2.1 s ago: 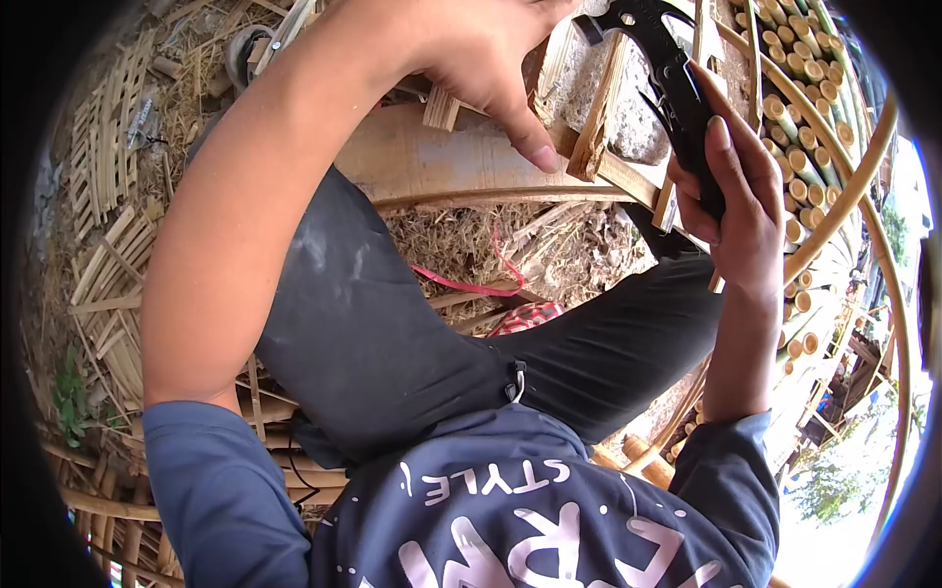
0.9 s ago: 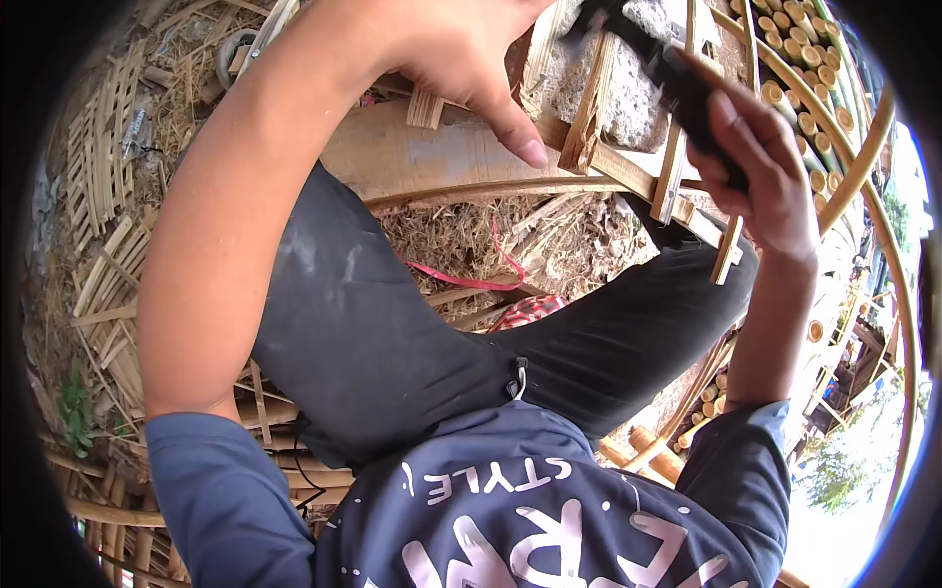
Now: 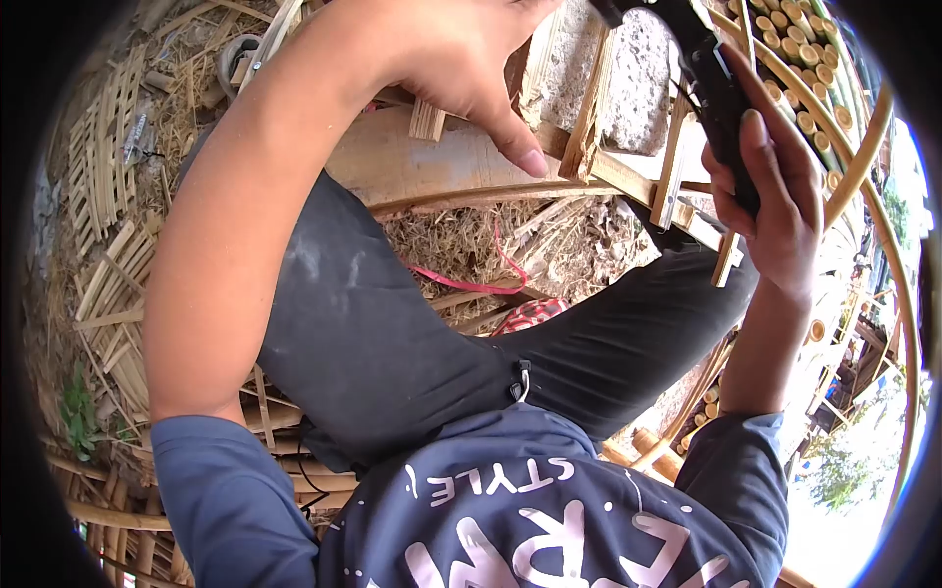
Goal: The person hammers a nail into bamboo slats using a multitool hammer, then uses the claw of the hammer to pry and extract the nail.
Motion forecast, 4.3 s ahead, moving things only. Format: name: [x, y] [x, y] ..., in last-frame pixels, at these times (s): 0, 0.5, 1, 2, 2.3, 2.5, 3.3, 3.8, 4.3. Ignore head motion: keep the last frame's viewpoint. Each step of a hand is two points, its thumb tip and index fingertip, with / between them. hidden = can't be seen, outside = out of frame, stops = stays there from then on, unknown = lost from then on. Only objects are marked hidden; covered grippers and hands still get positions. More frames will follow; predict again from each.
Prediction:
black multitool claw hammer: [715, 88] [652, 129] [657, 138] [658, 152] [733, 136] [804, 137] [678, 145] [671, 153] [667, 173]
left hand: [521, 187]/outside [533, 203]/outside [516, 188]/outside [520, 194]/outside [509, 181]/outside [520, 190]/outside stops
right hand: [754, 110]/[720, 54] [746, 150]/[740, 74] [726, 175]/[724, 93] [719, 211]/[723, 130] [731, 192]/[747, 113] [818, 184]/[811, 110] [684, 198]/[699, 116] [674, 198]/[686, 118] [678, 241]/[641, 146]

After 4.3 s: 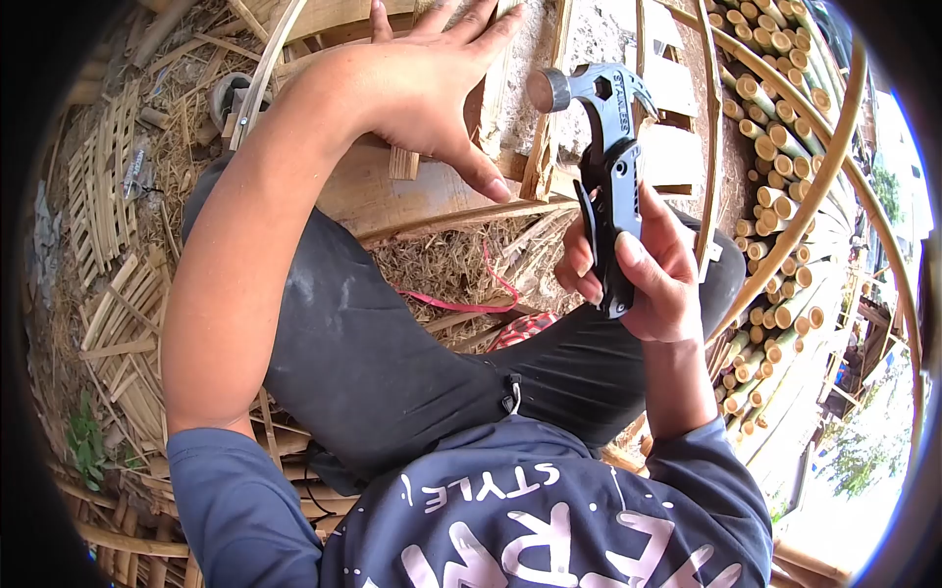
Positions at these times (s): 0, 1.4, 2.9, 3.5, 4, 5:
black multitool claw hammer: [614, 179] [522, 280] [505, 284] [542, 293] [548, 294] [585, 288]
right hand: [627, 241]/[589, 158] [557, 249]/[490, 287] [544, 260]/[471, 288] [557, 271]/[518, 318] [576, 272]/[528, 337] [612, 254]/[572, 312]

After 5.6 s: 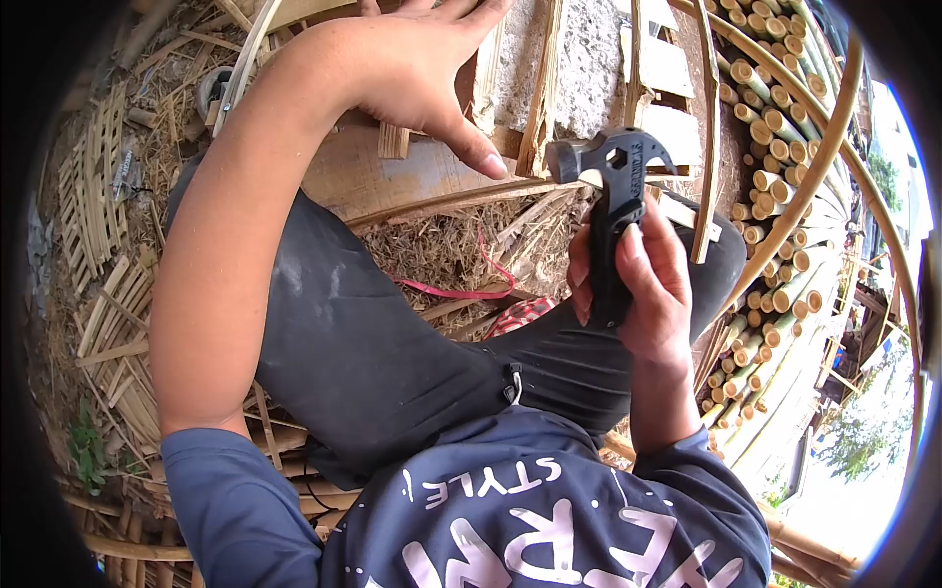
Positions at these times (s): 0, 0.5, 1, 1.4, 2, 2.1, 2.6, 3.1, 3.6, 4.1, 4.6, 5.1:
black multitool claw hammer: [617, 220] [645, 117] [644, 115] [757, 122] [651, 113] [628, 131] [608, 123] [646, 100] [703, 113] [584, 142] [687, 108] [712, 124]
right hand: [630, 222]/[592, 204] [624, 127]/[636, 111] [626, 129]/[637, 98] [675, 124]/[681, 105] [646, 115]/[621, 84] [624, 149]/[611, 98] [609, 139]/[600, 70] [644, 132]/[645, 59] [639, 141]/[636, 72] [627, 159]/[623, 80] [659, 147]/[680, 55] [659, 158]/[683, 73]

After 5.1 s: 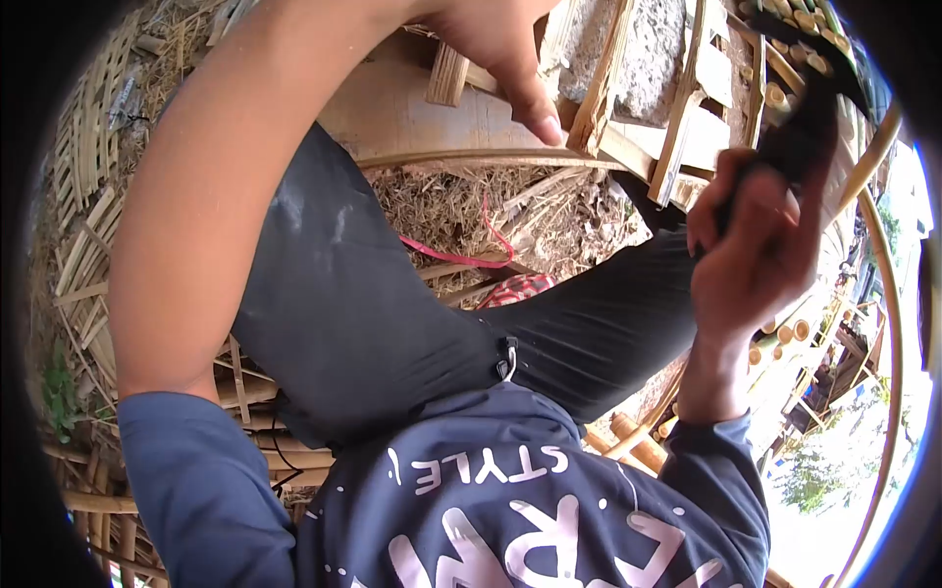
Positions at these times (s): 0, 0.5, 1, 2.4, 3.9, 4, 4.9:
black multitool claw hammer: [789, 144] [667, 122] [658, 126] [805, 171] [790, 213] [790, 213] [792, 181]
left hand: [552, 179]/outside [533, 155]/outside [539, 169]/outside [535, 162]/outside [595, 53]/[590, 34] [597, 49]/[588, 25] [530, 141]/outside
right hand: [732, 160]/[770, 87] [677, 161]/[688, 74] [677, 160]/[699, 66] [808, 194]/[820, 150] [793, 221]/[797, 200] [793, 220]/[797, 200] [787, 191]/[803, 159]

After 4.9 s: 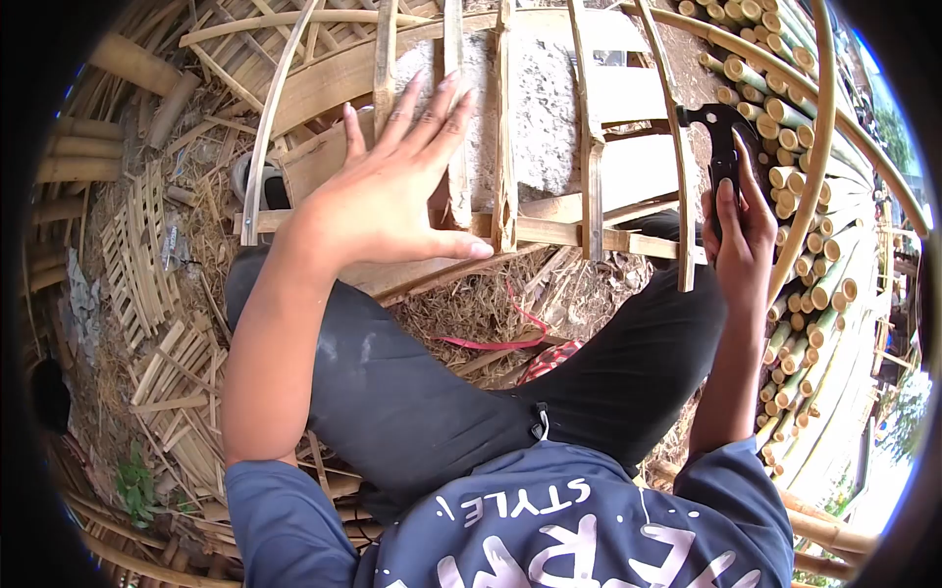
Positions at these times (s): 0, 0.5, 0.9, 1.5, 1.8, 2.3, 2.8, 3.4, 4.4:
black multitool claw hammer: [724, 169] [584, 183] [548, 165] [504, 146] [496, 160] [504, 182] [499, 158] [494, 144] [507, 155]
right hand: [720, 184]/[728, 140] [564, 189]/[551, 193] [534, 175]/[568, 183] [490, 143]/[531, 142] [479, 162]/[538, 141] [487, 174]/[538, 171] [489, 159]/[520, 158] [484, 153]/[509, 128] [453, 24]/[479, 49]

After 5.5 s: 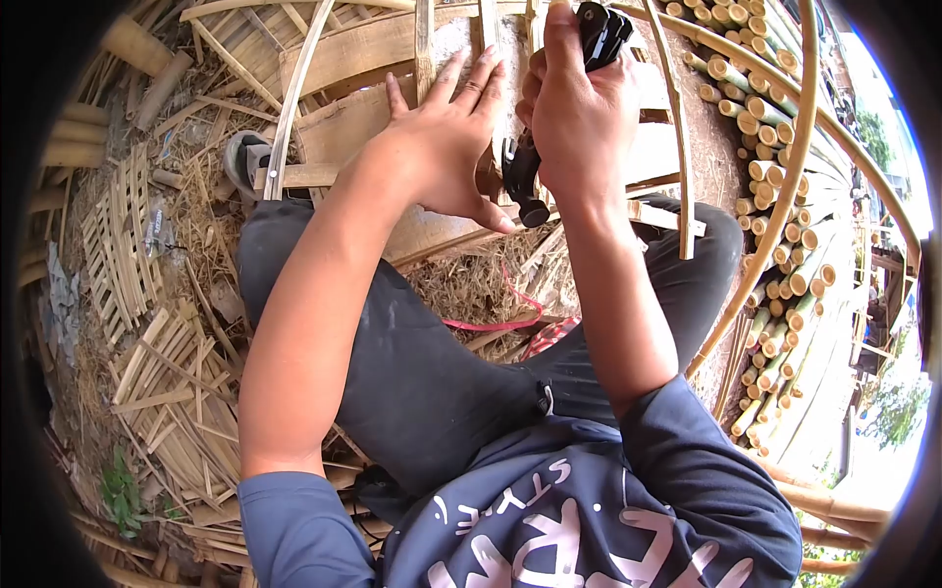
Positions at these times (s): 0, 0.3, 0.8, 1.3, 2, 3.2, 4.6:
black multitool claw hammer: [533, 147] [527, 150] [526, 154] [541, 150] [590, 137] [715, 179] [717, 194]
right hand: [555, 9]/[536, 69] [554, 11]/[534, 66] [558, 17]/[531, 61] [575, 39]/[565, 111] [658, 52]/[641, 87] [744, 102]/[743, 123] [746, 120]/[746, 143]

